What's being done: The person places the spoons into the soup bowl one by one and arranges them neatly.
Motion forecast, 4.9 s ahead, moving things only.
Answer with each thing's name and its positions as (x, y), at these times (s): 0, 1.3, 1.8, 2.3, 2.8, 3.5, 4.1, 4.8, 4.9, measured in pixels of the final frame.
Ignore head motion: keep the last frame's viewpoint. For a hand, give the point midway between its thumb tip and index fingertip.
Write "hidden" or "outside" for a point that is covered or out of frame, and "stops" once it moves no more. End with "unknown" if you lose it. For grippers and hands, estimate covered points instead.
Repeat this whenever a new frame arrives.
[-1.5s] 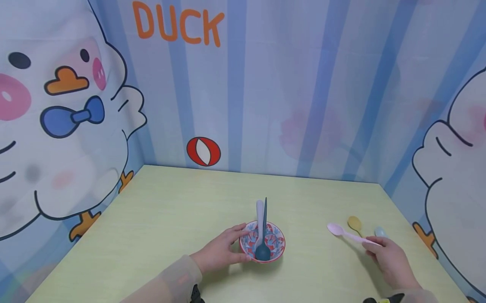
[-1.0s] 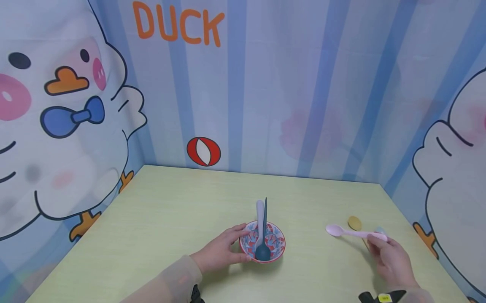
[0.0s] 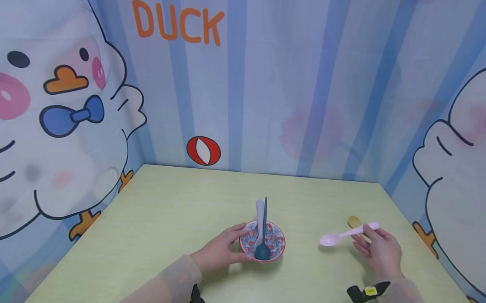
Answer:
pink plastic spoon: (349, 233) (328, 210) (314, 207) (302, 208) (291, 214) (281, 222) (278, 225) (275, 229) (275, 229)
right hand: (358, 219) (335, 197) (323, 194) (311, 195) (300, 197) (290, 201) (286, 204) (281, 206) (280, 206)

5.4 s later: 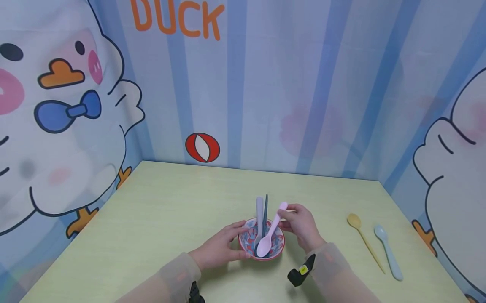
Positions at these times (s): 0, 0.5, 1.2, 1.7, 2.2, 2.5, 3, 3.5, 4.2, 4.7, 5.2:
right hand: (277, 204) (274, 204) (271, 204) (270, 204) (270, 205) (270, 205) (278, 203) (290, 205) (313, 211) (326, 216) (341, 219)

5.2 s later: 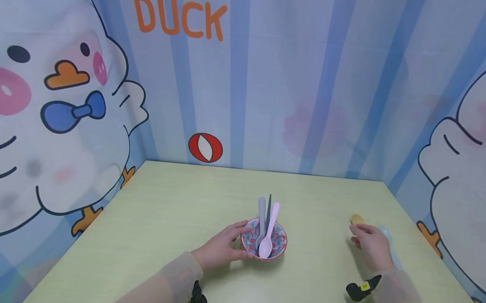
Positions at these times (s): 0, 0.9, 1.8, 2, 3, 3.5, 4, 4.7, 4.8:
yellow long-handled spoon: (362, 227) (362, 227) (370, 241) (370, 242) hidden hidden (365, 240) (368, 233) (368, 233)
right hand: (344, 220) (363, 231) (365, 246) (365, 247) unknown

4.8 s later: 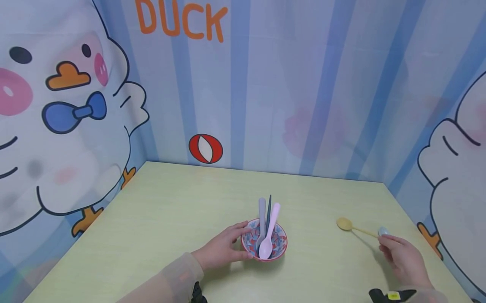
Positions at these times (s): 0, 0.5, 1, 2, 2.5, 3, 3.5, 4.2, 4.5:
yellow long-handled spoon: (368, 233) (370, 229) (373, 231) (369, 225) (358, 220) (343, 216) (331, 214) (314, 213) (307, 215)
right hand: (369, 229) (372, 222) (378, 222) (378, 218) (366, 211) (352, 206) (339, 202) (323, 200) (317, 201)

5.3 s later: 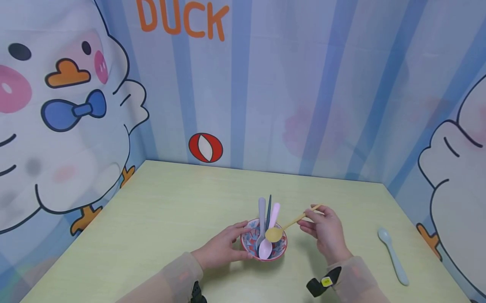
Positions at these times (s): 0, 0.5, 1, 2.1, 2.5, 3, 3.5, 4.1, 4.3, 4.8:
yellow long-handled spoon: (293, 222) (287, 226) (281, 230) (277, 231) stops
right hand: (302, 204) (296, 204) (288, 206) (284, 207) (283, 208) (280, 208) (282, 208) (298, 213) (304, 215) (322, 218)

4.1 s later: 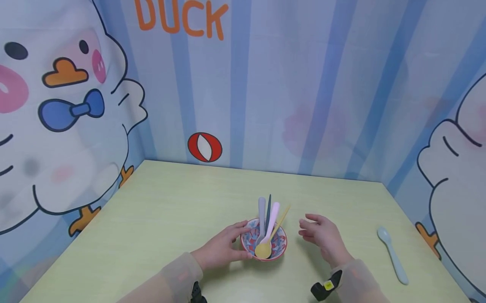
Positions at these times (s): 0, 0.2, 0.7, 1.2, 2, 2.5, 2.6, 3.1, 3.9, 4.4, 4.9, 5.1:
right hand: (298, 213) (304, 214) (322, 218) (339, 221) (365, 226) (380, 230) (382, 230) (389, 238) (386, 250) (382, 252) stops

